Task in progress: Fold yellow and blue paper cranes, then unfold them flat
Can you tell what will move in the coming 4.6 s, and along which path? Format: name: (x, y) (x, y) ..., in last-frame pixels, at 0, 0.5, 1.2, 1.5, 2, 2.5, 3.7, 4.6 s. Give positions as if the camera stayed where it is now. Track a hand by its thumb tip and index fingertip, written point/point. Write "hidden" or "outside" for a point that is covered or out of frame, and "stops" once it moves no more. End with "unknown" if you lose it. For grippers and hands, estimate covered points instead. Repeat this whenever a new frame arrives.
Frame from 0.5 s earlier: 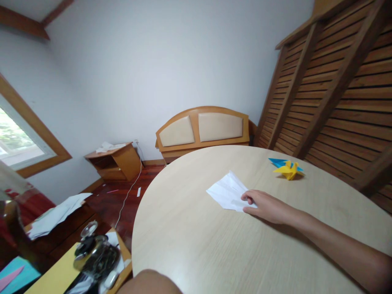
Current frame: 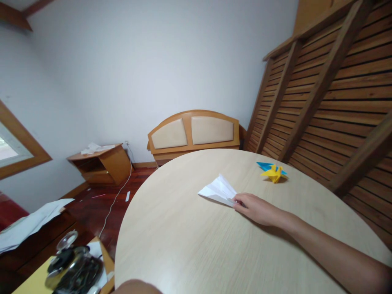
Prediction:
white folded paper: (219, 191) (219, 190) (221, 185) (228, 191) (237, 198) (215, 214) (165, 186) (169, 187)
yellow origami paper: (274, 174) (274, 174) (274, 174) (274, 174) (274, 174) (274, 174) (273, 174) (224, 189)
right hand: (232, 205)/(235, 210) (230, 191)/(235, 203) (232, 190)/(232, 199) (233, 194)/(231, 197) (243, 191)/(235, 184) (232, 194)/(229, 194) (272, 170)/(276, 167) (228, 190)/(227, 184)

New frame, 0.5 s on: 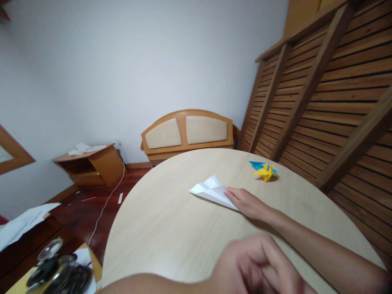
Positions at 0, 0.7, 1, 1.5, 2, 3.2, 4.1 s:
white folded paper: (211, 191) (212, 186) (220, 192) (227, 201) (207, 217) (157, 188) (160, 189)
yellow origami paper: (266, 173) (266, 173) (266, 173) (266, 173) (266, 173) (265, 173) (217, 190)
right hand: (223, 191)/(228, 203) (225, 190)/(225, 199) (226, 194)/(224, 197) (235, 191)/(227, 184) (224, 194)/(222, 194) (263, 169)/(268, 166) (220, 190)/(220, 184)

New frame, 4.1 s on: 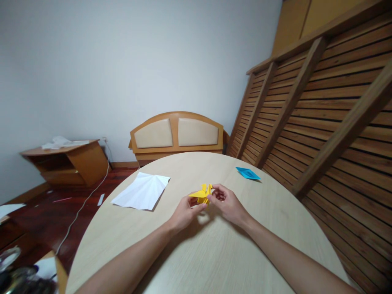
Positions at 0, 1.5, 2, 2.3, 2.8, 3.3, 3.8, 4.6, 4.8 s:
yellow origami paper: (203, 194) (206, 203) (209, 204) (210, 205) (209, 204) (202, 190) (201, 194) (204, 196) (204, 198)
left hand: (209, 204)/(209, 196) (208, 212)/(211, 197) (211, 213)/(209, 201) (211, 215)/(212, 202) (210, 211)/(210, 199) (201, 195)/(197, 186) (209, 203)/(209, 195) (204, 198)/(201, 192) (202, 195)/(199, 193)
right hand: (206, 195)/(207, 189) (211, 208)/(206, 188) (213, 206)/(208, 186) (212, 211)/(205, 192) (212, 197)/(211, 186) (202, 205)/(203, 199) (206, 200)/(204, 199) (208, 202)/(206, 197) (209, 201)/(207, 200)

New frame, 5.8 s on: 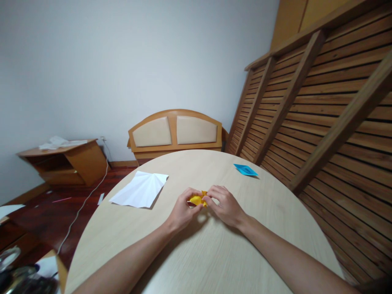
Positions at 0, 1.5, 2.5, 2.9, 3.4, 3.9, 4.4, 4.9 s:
yellow origami paper: (198, 199) (203, 198) (197, 186) (197, 187) (198, 190) (197, 190) (204, 197) (205, 195)
left hand: (204, 204)/(204, 197) (201, 194)/(197, 189) (200, 191)/(200, 193) (202, 193)/(200, 195) (202, 192)/(200, 194) (202, 193)/(200, 191) (201, 193)/(197, 196) (201, 192)/(203, 194)
right hand: (204, 197)/(205, 204) (199, 203)/(201, 203) (205, 196)/(198, 187) (203, 196)/(200, 193) (202, 200)/(199, 196) (203, 197)/(199, 185) (211, 191)/(205, 187) (204, 193)/(197, 194)

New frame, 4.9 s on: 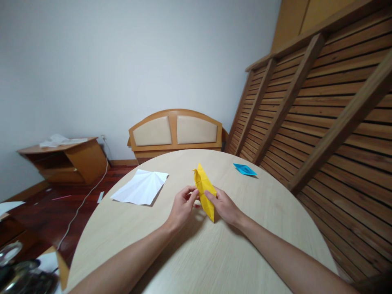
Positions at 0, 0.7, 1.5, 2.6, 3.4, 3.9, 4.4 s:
yellow origami paper: (205, 192) (203, 193) (202, 190) (206, 178) (206, 180) (208, 193) (207, 191)
left hand: (201, 189)/(202, 192) (200, 190)/(200, 194) (198, 189)/(202, 192) (194, 185)/(191, 185) (181, 182)/(186, 178) (187, 180)/(202, 184) (192, 181)/(192, 185)
right hand: (204, 191)/(197, 192) (206, 190)/(206, 180) (207, 191)/(203, 187) (214, 187)/(208, 183) (225, 179)/(220, 171) unknown

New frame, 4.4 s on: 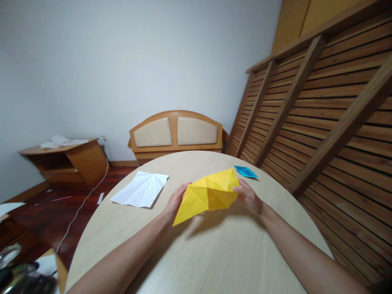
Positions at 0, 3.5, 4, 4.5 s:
yellow origami paper: (207, 194) (149, 184) stops
blue origami paper: (246, 172) (206, 192) (202, 202) (201, 203)
right hand: (230, 187)/(221, 185) (212, 189)/(210, 192) (208, 198)/(206, 202) (208, 200)/(207, 203)

